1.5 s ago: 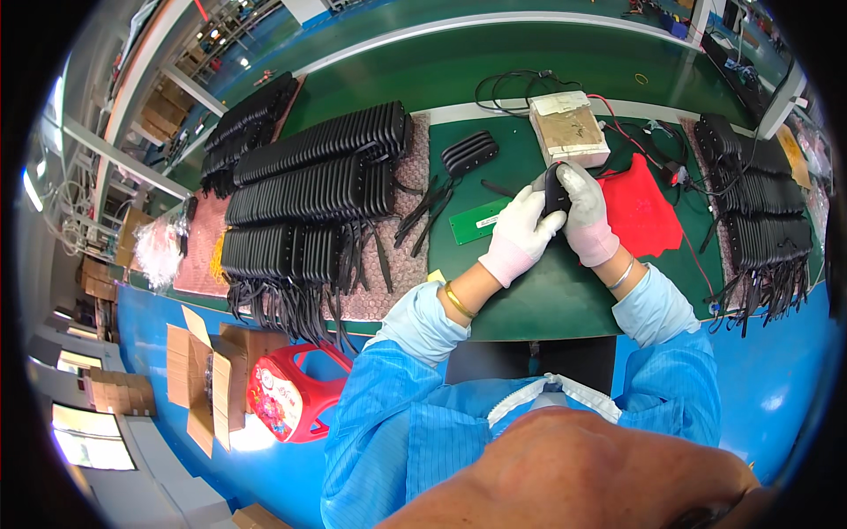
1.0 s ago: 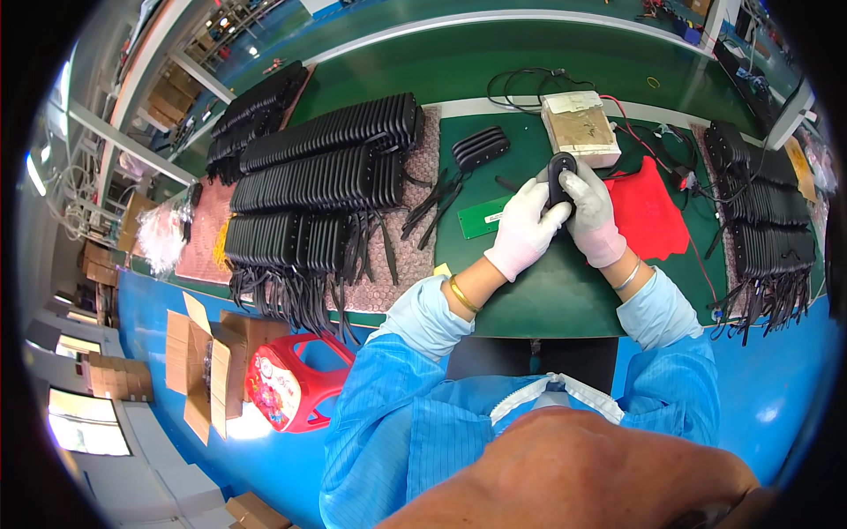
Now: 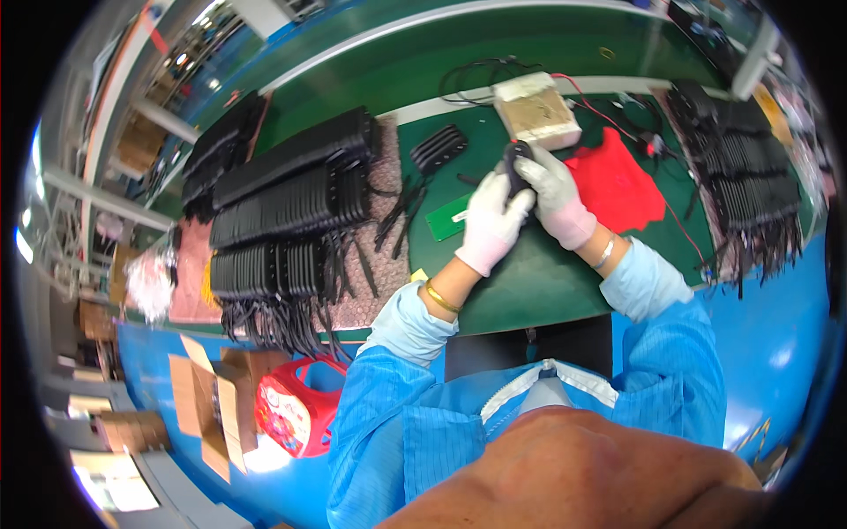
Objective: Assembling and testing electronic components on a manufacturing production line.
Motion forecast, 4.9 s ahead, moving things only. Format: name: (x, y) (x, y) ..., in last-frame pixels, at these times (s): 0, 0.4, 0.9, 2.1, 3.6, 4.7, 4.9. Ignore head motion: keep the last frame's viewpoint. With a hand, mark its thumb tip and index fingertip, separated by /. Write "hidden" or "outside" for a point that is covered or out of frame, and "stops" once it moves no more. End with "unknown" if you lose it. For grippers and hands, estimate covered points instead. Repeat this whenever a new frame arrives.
right hand: (527, 165)/(508, 159) (606, 139)/(594, 120) (655, 151)/(639, 136) (522, 159)/(504, 163) (534, 159)/(513, 166) unknown

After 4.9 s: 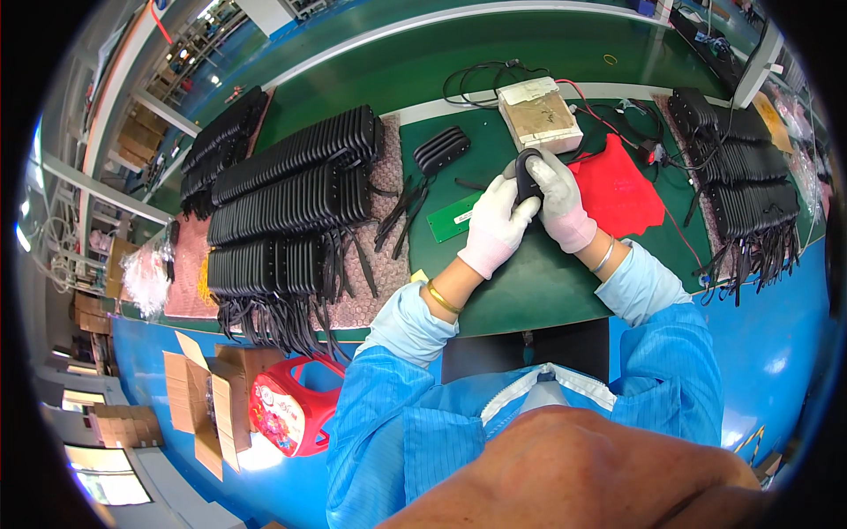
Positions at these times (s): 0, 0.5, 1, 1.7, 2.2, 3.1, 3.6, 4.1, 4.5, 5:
left hand: (531, 207)/(528, 191) (530, 206)/(526, 190) (531, 207)/(528, 188) (540, 203)/(531, 168) (540, 205)/(532, 172) (535, 207)/(529, 188) (534, 208)/(528, 191) (532, 208)/(527, 191) (532, 207)/(526, 194) (523, 202)/(520, 192)

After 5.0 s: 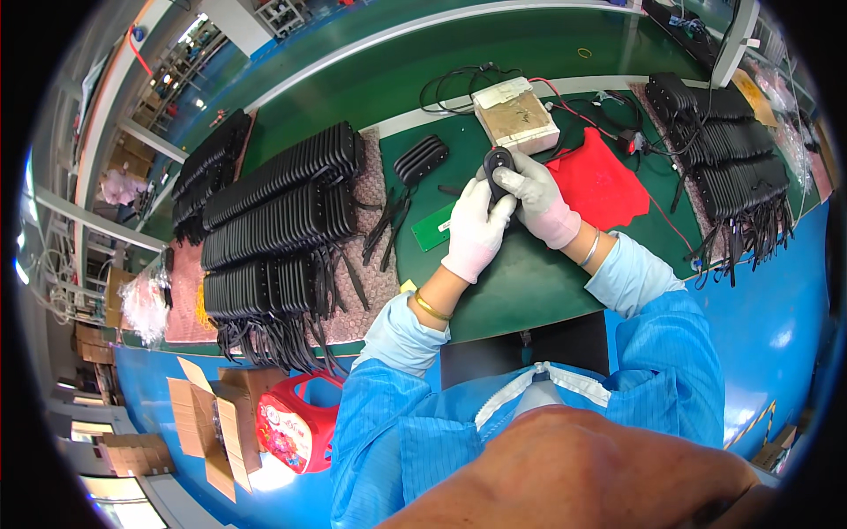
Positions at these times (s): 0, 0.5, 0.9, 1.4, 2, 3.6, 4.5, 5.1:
right hand: (502, 174)/(489, 169) (503, 176)/(488, 170) (503, 173)/(488, 167) (644, 145)/(633, 132) (638, 151)/(638, 139) (636, 151)/(625, 136) (510, 173)/(491, 174) (514, 175)/(497, 175)

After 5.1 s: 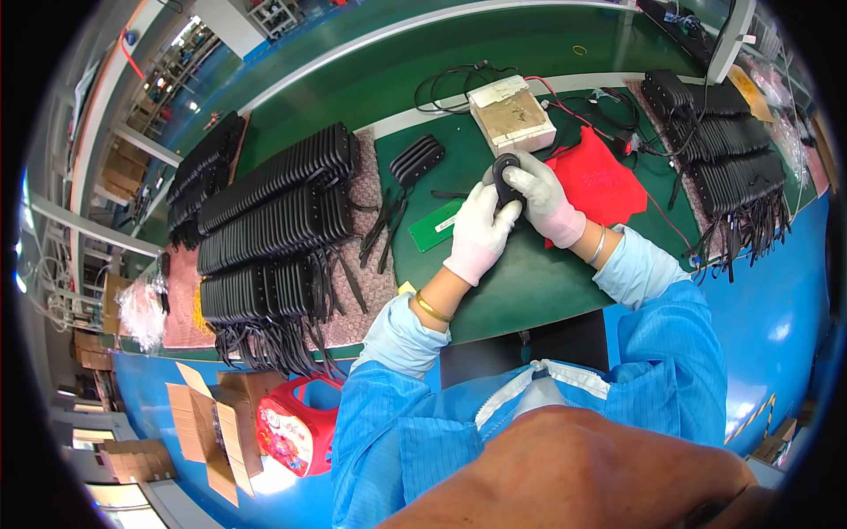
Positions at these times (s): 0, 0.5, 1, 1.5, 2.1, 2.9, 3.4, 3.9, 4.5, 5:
black remote control with ribbon cable: (507, 183) (507, 183) (508, 183) (508, 183) (508, 183) (509, 183) (456, 161) (456, 162) (454, 168) (460, 167)

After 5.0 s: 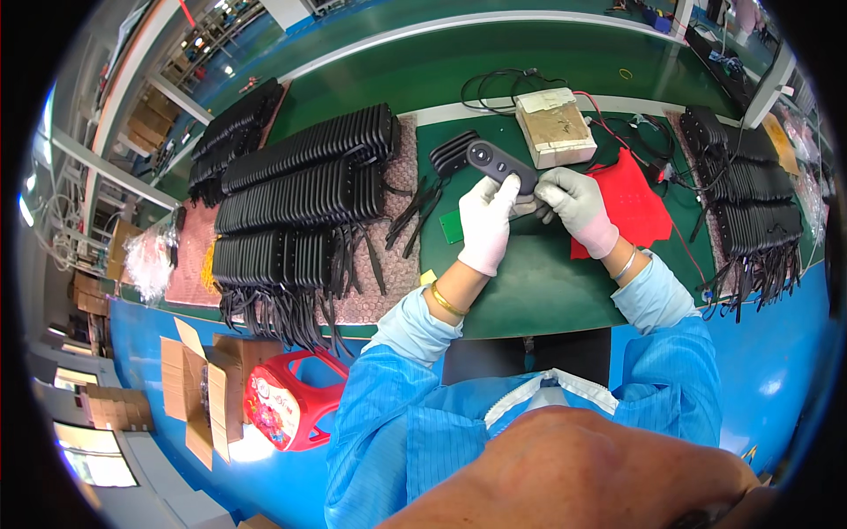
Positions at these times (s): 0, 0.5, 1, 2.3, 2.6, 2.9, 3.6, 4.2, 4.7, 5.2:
black remote control with ribbon cable: (502, 167) (514, 168) (524, 174) (721, 220) hidden hidden hidden hidden hidden hidden
black remote control with ribbon cable: (454, 165) (454, 165) (454, 165) (454, 165) (467, 158) (467, 148) (490, 166) (499, 170) (496, 172) (490, 164)
left hand: (509, 182)/(514, 179) (533, 195)/(519, 167) (535, 200)/(523, 170) (448, 167)/(443, 155) (455, 166)/(446, 163) (464, 166)/(456, 163) (506, 176)/(508, 176) (517, 182)/(515, 177) (505, 180)/(509, 173) (501, 174)/(505, 166)
right hand: (540, 191)/(535, 190) (543, 195)/(534, 175) (546, 199)/(543, 178) (720, 231)/(729, 231) (702, 199)/(714, 181) (566, 176)/(565, 146) (535, 189)/(536, 167) (539, 184)/(532, 185) (536, 181)/(532, 187) (569, 201)/(563, 193)

